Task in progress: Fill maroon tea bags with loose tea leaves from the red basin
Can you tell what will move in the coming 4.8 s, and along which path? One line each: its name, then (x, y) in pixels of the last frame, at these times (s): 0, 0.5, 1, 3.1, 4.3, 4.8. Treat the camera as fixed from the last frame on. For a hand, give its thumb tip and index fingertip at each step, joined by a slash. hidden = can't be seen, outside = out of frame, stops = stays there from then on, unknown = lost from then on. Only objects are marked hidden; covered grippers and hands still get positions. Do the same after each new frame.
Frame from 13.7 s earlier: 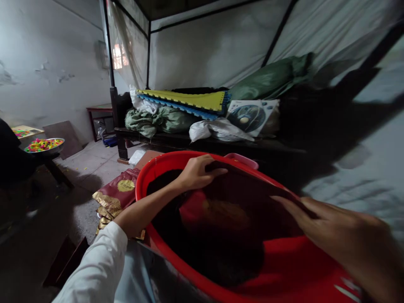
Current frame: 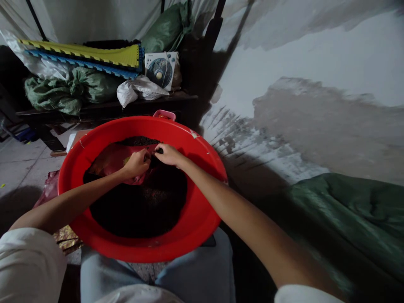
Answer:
maroon tea bag with gold label: (120, 160) (125, 159) (139, 142) (140, 142) hidden (141, 156)
left hand: (146, 160)/(151, 160) (152, 161)/(157, 162) (149, 151)/(154, 152) (124, 181)/(128, 161) (145, 214)/(158, 200) (159, 224)/(169, 211)
right hand: (153, 153)/(153, 152) (145, 165)/(145, 167) (144, 153)/(142, 156) (139, 156)/(138, 134) unknown

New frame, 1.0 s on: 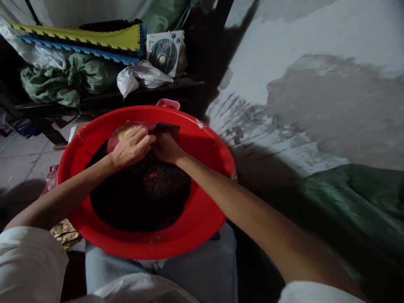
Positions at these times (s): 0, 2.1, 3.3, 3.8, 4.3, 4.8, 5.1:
maroon tea bag with gold label: (139, 135) (140, 134) hidden (142, 149) (140, 146) (133, 143) (136, 137)
left hand: (149, 144)/(154, 146) (125, 176)/(129, 155) (147, 208)/(160, 194) (161, 218)/(172, 206) (159, 186)/(168, 172) (148, 159)/(150, 156) (142, 148)/(143, 145)
right hand: (145, 146)/(142, 150) (140, 150)/(138, 126) unknown

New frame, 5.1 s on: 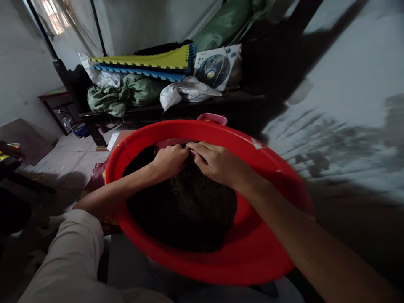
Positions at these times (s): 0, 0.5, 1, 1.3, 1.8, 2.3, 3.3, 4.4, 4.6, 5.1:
maroon tea bag with gold label: (180, 146) (187, 144) (194, 137) (191, 139) (193, 131) (189, 133) (197, 143) (193, 150) (191, 150) (172, 134)
left hand: (185, 157)/(185, 154) (179, 139)/(180, 136) (177, 129)/(185, 116) (172, 132)/(167, 138) (167, 118)/(167, 127) (169, 120)/(176, 116) (177, 134)/(186, 129) (184, 146)/(195, 139) (184, 144)/(193, 138) (151, 120)/(153, 126)
right hand: (191, 153)/(182, 145) (189, 161)/(189, 154) (205, 148)/(198, 143) (206, 147)/(195, 136) (215, 139)/(209, 124) (208, 142)/(223, 124) (168, 226)/(158, 209) (195, 159)/(189, 146) (192, 156)/(186, 143) (170, 185)/(171, 183)

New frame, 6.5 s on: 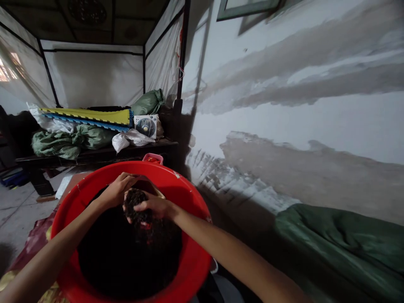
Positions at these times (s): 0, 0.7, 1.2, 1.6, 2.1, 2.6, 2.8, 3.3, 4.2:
maroon tea bag with gold label: (143, 190) (137, 192) (132, 186) (125, 185) (128, 183) (136, 192) (141, 190) (140, 186) (143, 177)
left hand: (134, 184)/(140, 181) (131, 182)/(136, 177) (121, 172)/(124, 172) (109, 168)/(116, 169) (103, 158)/(116, 167) (110, 204)/(124, 190) (117, 208)/(128, 194) (123, 199)/(124, 194) (124, 166)/(121, 173)
right hand: (134, 210)/(123, 200) (139, 191)/(132, 182) (126, 209)/(122, 194) (133, 194)/(129, 191) (138, 189)/(141, 173) (152, 176)/(158, 176) (155, 175)/(159, 175) unknown

